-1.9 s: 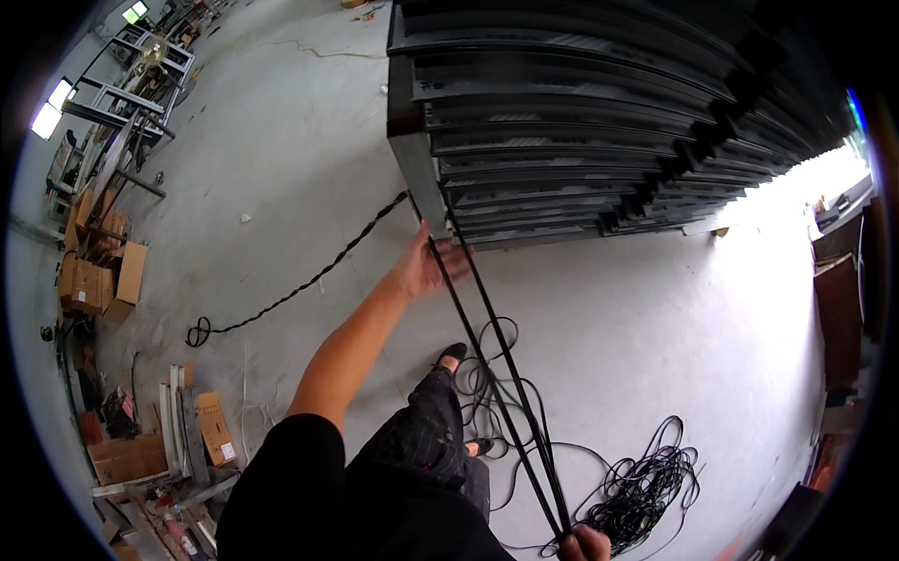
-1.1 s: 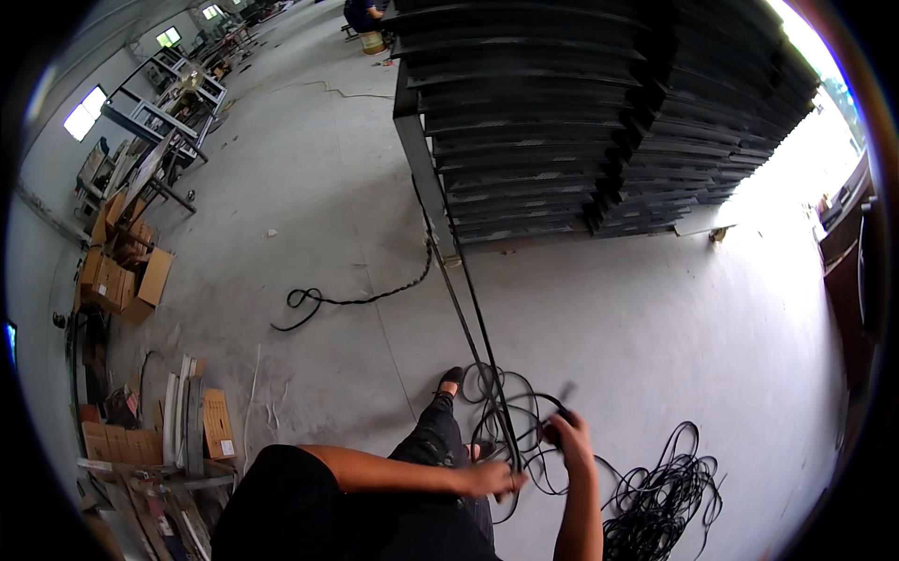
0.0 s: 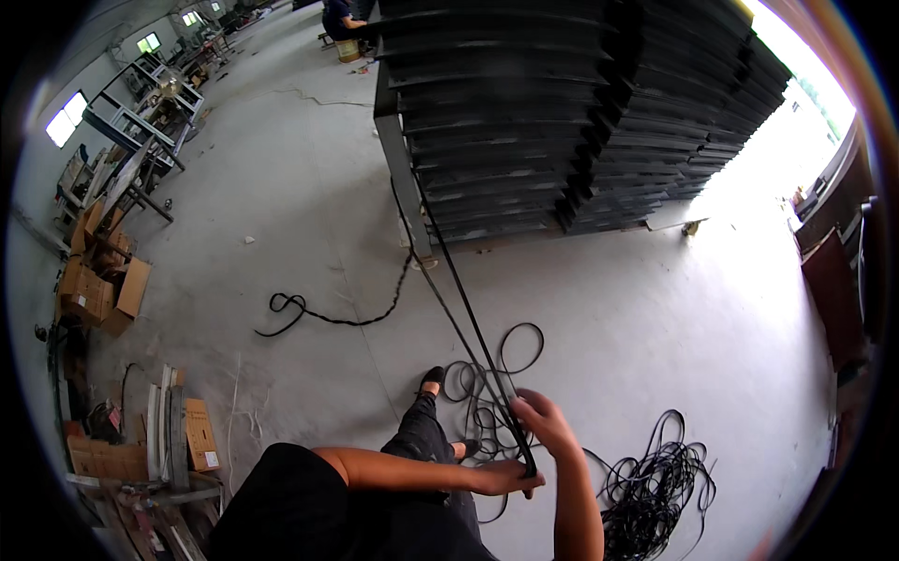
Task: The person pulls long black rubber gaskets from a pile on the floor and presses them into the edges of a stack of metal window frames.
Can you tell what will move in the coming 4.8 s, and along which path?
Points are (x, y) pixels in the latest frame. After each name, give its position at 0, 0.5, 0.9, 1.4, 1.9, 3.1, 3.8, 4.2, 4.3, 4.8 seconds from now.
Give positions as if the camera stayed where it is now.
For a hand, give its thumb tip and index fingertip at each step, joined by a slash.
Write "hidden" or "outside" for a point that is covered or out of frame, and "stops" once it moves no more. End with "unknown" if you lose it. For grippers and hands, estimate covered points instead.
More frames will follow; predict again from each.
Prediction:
long black rubber gasket strip: (514, 428) (515, 445) (528, 396) (542, 410) (547, 437) (461, 413) (415, 348) (457, 378) (459, 389) (495, 417)
left hand: (543, 480)/(527, 494) (486, 446)/(491, 452) (495, 352)/(512, 364) (491, 407)/(501, 433) (578, 472)/(588, 485) (451, 336)/(468, 343) (387, 243)/(397, 253) (413, 331)/(415, 341) (444, 397)/(449, 401) (527, 538)/(509, 539)
right hand: (519, 402)/(516, 400) (537, 470)/(546, 478) outside outside outside (481, 459)/(476, 465) (451, 435)/(445, 445) (470, 425)/(464, 436) (475, 432)/(470, 441) (506, 443)/(505, 448)

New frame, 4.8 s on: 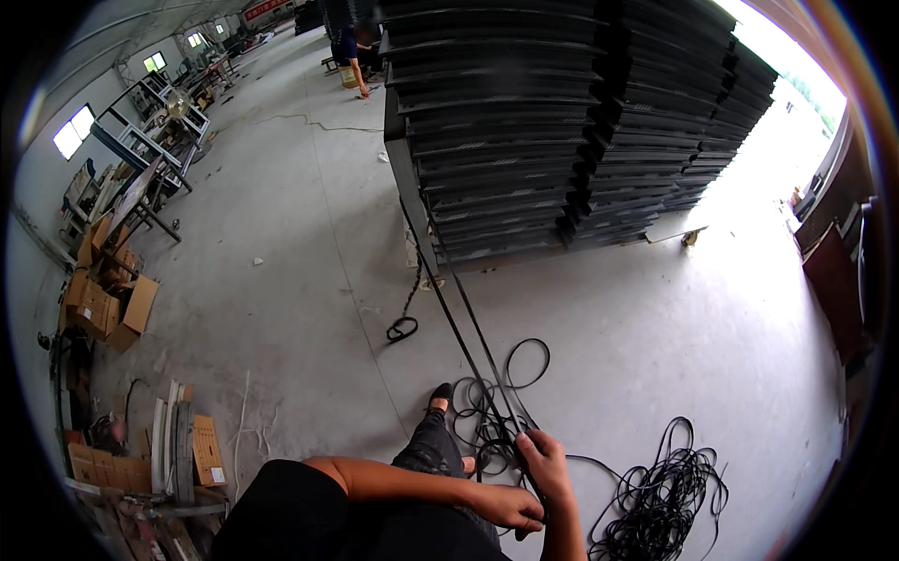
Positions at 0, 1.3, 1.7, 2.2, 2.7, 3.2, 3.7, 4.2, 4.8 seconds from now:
long black rubber gasket strip: (506, 414) (503, 352) (504, 350) (460, 368) (492, 410) (517, 410) (483, 375) (556, 390) (534, 377)
left hand: (542, 529)/(524, 533) (419, 241)/(437, 240) (443, 249)/(464, 250) (430, 262)/(437, 275) (540, 506)/(538, 517) (465, 331)/(497, 342) (402, 232)/(407, 241) (540, 457)/(523, 469) (500, 322)/(518, 336)
right hand: (518, 438)/(517, 444) (594, 504)/(598, 502) outside outside (465, 345)/(463, 355) (547, 463)/(544, 474) (624, 536)/(614, 542) (627, 502)/(622, 507) outside

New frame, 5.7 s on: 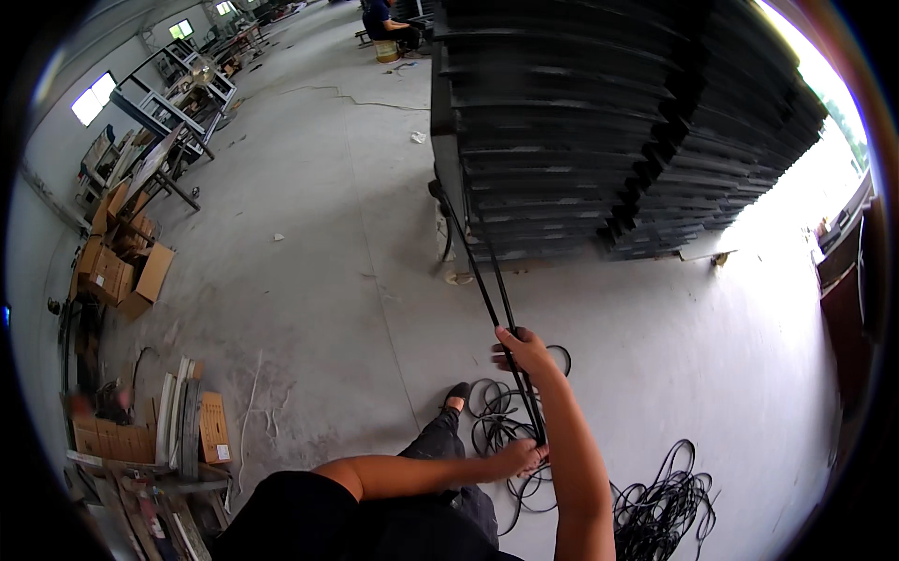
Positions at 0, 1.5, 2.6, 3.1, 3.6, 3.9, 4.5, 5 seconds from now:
long black rubber gasket strip: (525, 393) (470, 303) (518, 470) (541, 511) (548, 515) (551, 522) (500, 444) (450, 406)
left hand: (546, 447)/(539, 462) (323, 342)/(308, 335) (490, 341)/(497, 362) (536, 539)/(527, 540) (520, 422)/(525, 433) (499, 347)/(513, 356) (328, 221)/(332, 235) (368, 293)/(378, 298)
right hand: (503, 336)/(506, 339) (490, 314)/(477, 331) outside (558, 486)/(550, 492) outside outside outside (566, 483)/(563, 487)

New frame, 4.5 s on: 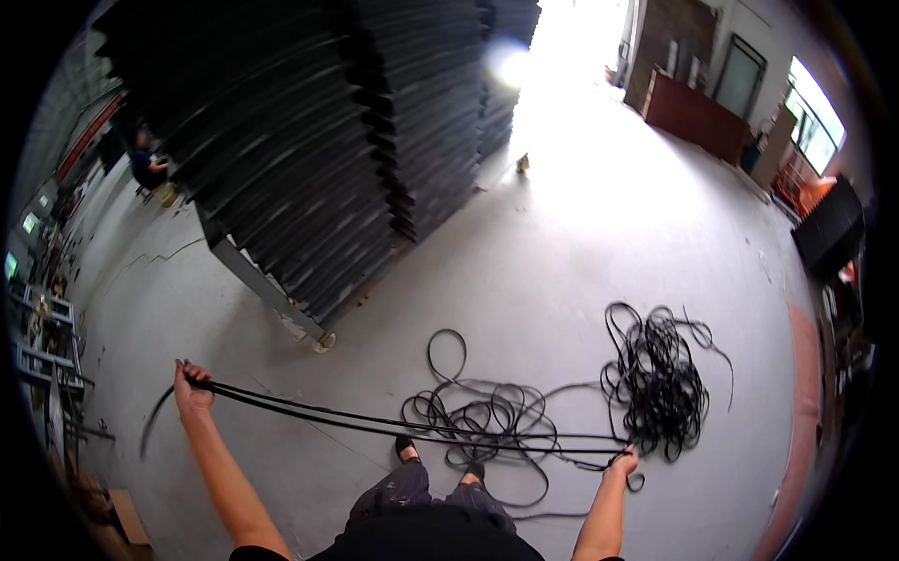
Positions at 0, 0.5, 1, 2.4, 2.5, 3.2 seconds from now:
long black rubber gasket strip: (407, 428) (363, 433) (344, 387) (645, 382) (647, 377) (702, 305)
left hand: (177, 361)/(185, 369) (237, 394)/(246, 393) (251, 368)/(261, 367) (597, 312)/(598, 318) (598, 310)/(600, 316) (677, 262)/(677, 266)
right hand: (630, 446)/(627, 449) (520, 415)/(520, 419) (513, 421)/(517, 422) (696, 448)/(694, 450) (697, 442)/(695, 444) (724, 378)/(723, 380)

